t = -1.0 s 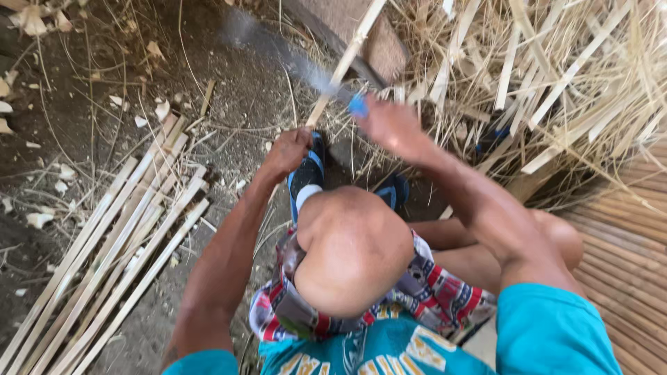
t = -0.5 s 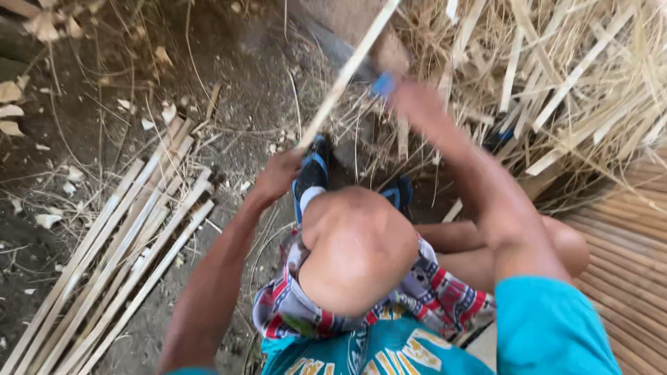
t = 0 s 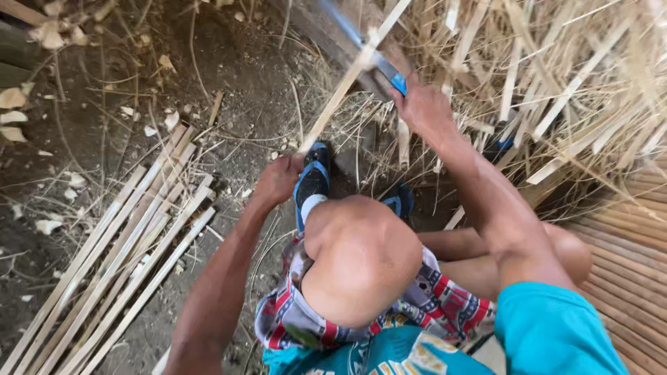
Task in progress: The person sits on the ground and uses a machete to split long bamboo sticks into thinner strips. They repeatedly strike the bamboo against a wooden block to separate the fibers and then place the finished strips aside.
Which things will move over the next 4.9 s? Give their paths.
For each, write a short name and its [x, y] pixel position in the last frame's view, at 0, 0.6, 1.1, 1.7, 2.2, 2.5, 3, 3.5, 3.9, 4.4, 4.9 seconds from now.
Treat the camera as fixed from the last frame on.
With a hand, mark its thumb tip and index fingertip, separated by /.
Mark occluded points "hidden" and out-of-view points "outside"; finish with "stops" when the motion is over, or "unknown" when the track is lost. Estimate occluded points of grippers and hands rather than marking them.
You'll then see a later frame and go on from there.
machete with blue handle: [367, 50] [348, 59] [307, 106] [392, 33] [381, 45] [378, 45] [358, 50] [372, 52] [369, 47] [382, 42] [384, 50]
long bamboo stick: [307, 144] [278, 166] [273, 145] [259, 161] [259, 162] [260, 158] [269, 162] [270, 165] [262, 175] [267, 173] [266, 182]
left hand: [294, 149]/[293, 158] [280, 179]/[280, 169] [298, 139]/[292, 136] [266, 176]/[256, 171] [255, 171]/[246, 194] [314, 134]/[284, 104] [275, 162]/[258, 158] [280, 172]/[255, 154] [270, 187]/[253, 183] [274, 185]/[259, 184] [277, 219]/[245, 170]
right hand: [389, 86]/[404, 84] [386, 98]/[403, 86] [359, 113]/[380, 107] [410, 78]/[431, 74] [394, 92]/[407, 68] [390, 89]/[404, 75] [379, 81]/[396, 78] [388, 93]/[404, 84] [397, 84]/[412, 77] [403, 76]/[423, 55] [406, 81]/[427, 71]

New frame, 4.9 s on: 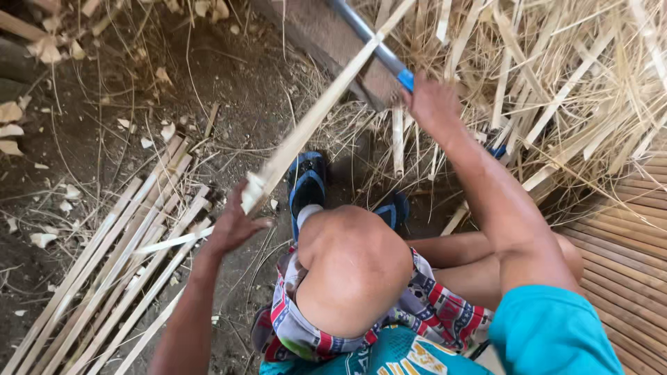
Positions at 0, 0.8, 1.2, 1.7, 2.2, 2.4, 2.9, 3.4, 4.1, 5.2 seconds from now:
machete with blue handle: [378, 49] [295, 103] [361, 43] [297, 122] [386, 43] [384, 48] [337, 70] [402, 49] [355, 74] [380, 57]
long bamboo stick: [266, 185] [278, 157] [267, 171] [281, 166] [269, 176] [284, 157] [300, 146] [279, 181] [298, 154] [292, 170]
left hand: [278, 222]/[245, 175] [303, 139]/[290, 139] [277, 176]/[262, 175] [299, 151]/[285, 152] [271, 144]/[266, 114] [324, 114]/[308, 104] [301, 158]/[301, 160] [282, 200]/[278, 204] [300, 163]/[306, 158] [294, 165]/[285, 190]
right hand: [402, 80]/[422, 69] [355, 132]/[366, 120] [369, 120]/[385, 103] [355, 128]/[341, 142] [402, 89]/[422, 83] [398, 91]/[419, 83] [398, 100]/[387, 91] [413, 89]/[435, 84] [391, 105]/[414, 106] [389, 87]/[405, 90]

